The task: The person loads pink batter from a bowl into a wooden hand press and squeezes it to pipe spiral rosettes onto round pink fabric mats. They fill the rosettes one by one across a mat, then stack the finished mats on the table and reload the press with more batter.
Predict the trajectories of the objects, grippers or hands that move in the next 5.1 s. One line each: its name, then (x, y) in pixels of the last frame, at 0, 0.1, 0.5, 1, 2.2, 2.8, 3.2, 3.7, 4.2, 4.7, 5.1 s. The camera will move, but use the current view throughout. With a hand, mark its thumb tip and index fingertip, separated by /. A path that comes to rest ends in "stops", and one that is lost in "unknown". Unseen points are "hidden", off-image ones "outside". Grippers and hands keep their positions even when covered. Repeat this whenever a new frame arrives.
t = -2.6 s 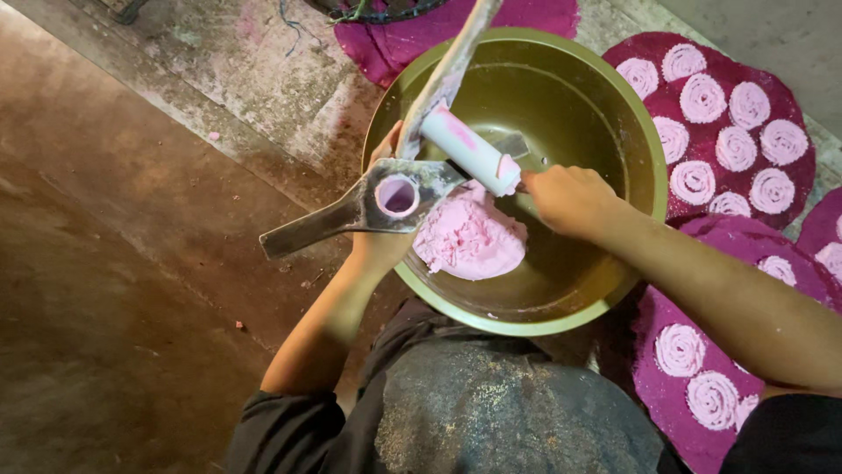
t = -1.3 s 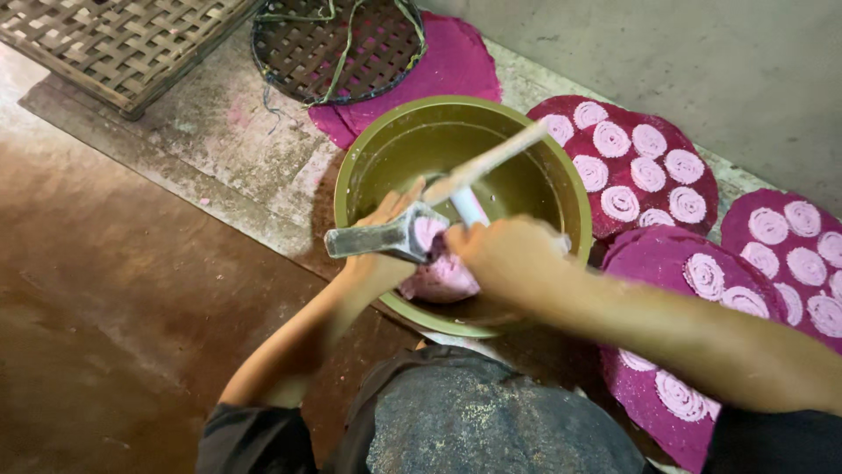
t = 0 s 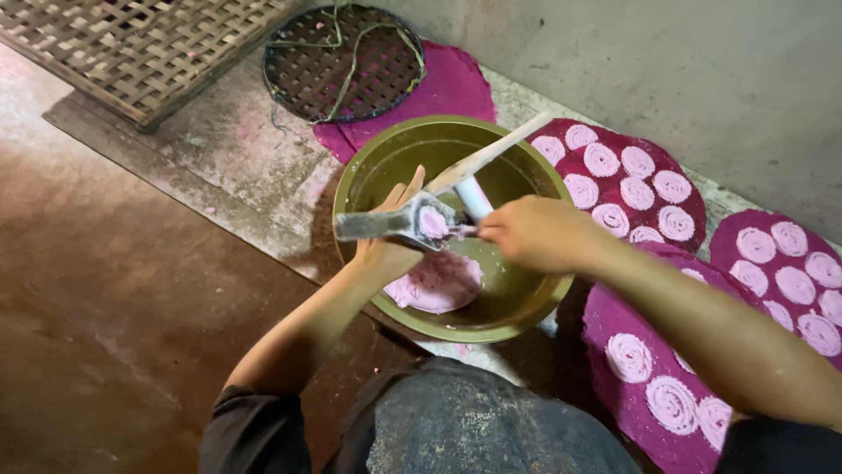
wooden hand press: (438, 211) (439, 222) (420, 213) (324, 143) (662, 395) (840, 449) (748, 404) (757, 430) outside outside (771, 431)
thin metal knife: (463, 230) (448, 248) (443, 230) (415, 241) (426, 253) stops
round pink fabric mat: (684, 358) (684, 358) (684, 358) (684, 358) (684, 358) (647, 353) (650, 350) (667, 362) (656, 371) (678, 358) (688, 360)
left hand: (434, 231)/(418, 173) (438, 233)/(433, 186) (417, 233)/(407, 179) (347, 196)/(344, 179) (625, 418)/(651, 396) (612, 269)/(606, 235) (586, 330)/(566, 273) (639, 294)/(639, 271) (587, 341)/(594, 319) (620, 304)/(598, 259) (741, 294)/(784, 305)
right hand: (491, 244)/(490, 243) (475, 256)/(477, 246) (498, 252)/(489, 233) (464, 247)/(443, 217) (710, 447)/(765, 390) outside/(759, 449) outside/(723, 434) (822, 470)/(737, 471) outside outside outside

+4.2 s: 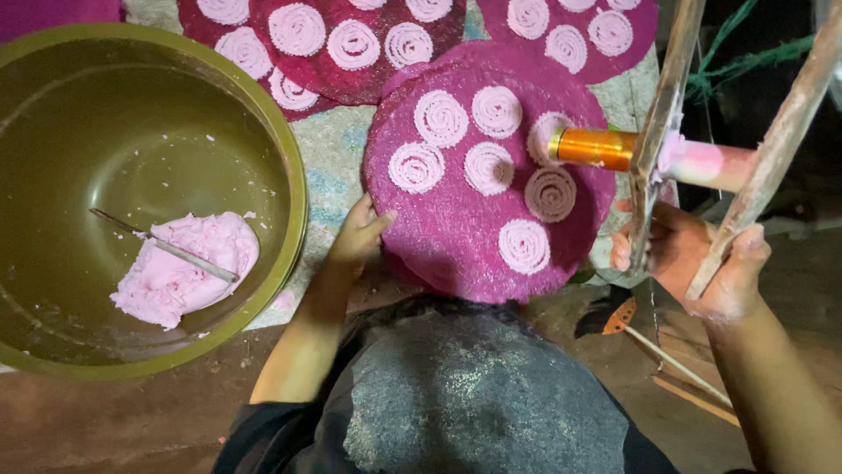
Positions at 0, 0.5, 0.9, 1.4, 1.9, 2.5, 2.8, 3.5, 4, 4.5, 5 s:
wooden hand press: (684, 161) (639, 180) (556, 207) (542, 178) (567, 181) (564, 161) (570, 142) (526, 176) (501, 192) (543, 170) (532, 155)
round pink fabric mat: (487, 178) (496, 155) stops
small scrap of pink dough: hidden hidden hidden (481, 205) (481, 205) (481, 205) (480, 205) (305, 204) (184, 204) stops
left hand: (402, 206)/(401, 173) (408, 146)/(361, 109) (459, 89)/(505, 71) (437, 62)/(458, 71) (436, 51)/(474, 63) (438, 48)/(489, 51) (476, 191)/(481, 163) (318, 228)/(282, 176) (494, 227)/(499, 171) (441, 80)/(459, 79) (421, 57)/(442, 70)
right hand: (775, 235)/(620, 215) (716, 241)/(597, 226) (629, 225)/(571, 251) (588, 197)/(575, 247) (632, 204)/(602, 254) (638, 197)/(580, 215) (614, 181)/(571, 203) (543, 263)/(478, 228) (583, 248)/(529, 229) (599, 188)/(570, 228) (581, 177)/(571, 228)

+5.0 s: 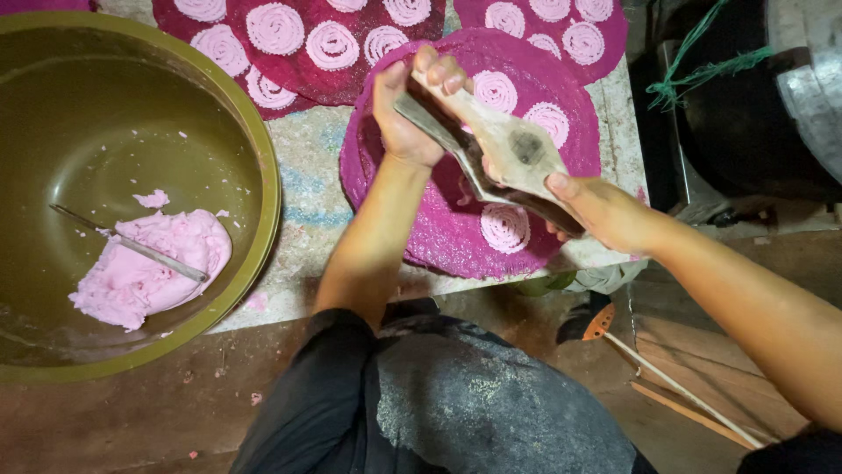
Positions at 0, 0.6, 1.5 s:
wooden hand press: (507, 155) (503, 151) (500, 132)
left hand: (396, 56)/(417, 69) (382, 42)/(412, 51) (387, 13)/(416, 29)
right hand: (555, 178)/(546, 229) (560, 178)/(548, 234) (554, 160)/(548, 214)

